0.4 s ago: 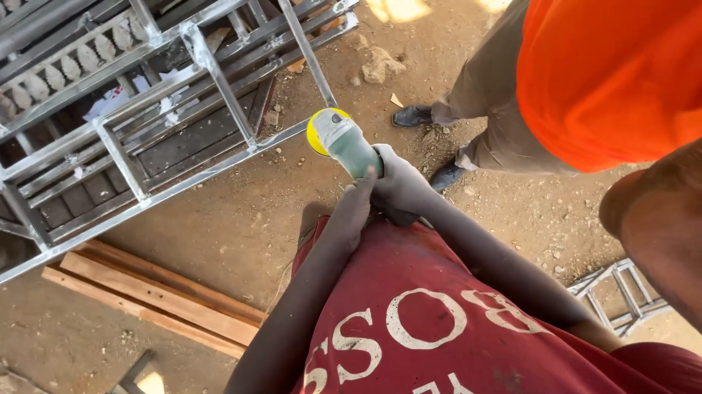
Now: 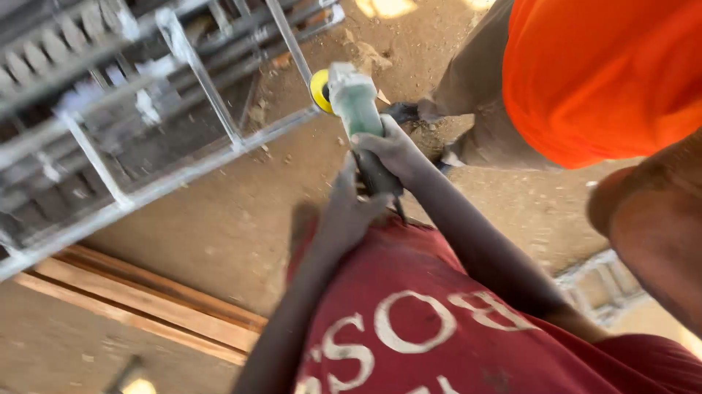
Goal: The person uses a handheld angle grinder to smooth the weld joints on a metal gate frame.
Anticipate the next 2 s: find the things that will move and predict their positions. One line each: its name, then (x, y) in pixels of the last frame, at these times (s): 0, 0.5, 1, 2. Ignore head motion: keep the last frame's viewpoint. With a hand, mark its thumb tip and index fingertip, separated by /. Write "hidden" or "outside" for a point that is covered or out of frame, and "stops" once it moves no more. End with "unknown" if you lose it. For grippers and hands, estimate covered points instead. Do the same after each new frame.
green angle grinder with yellow disc: (362, 127) (357, 124) (366, 124) (288, 167)
left hand: (397, 192)/(349, 150) (380, 205)/(344, 154) (388, 206)/(350, 152) (325, 204)/(312, 187)
right hand: (347, 137)/(359, 129) (341, 140)/(350, 131) (348, 143)/(361, 131) (299, 199)/(303, 177)

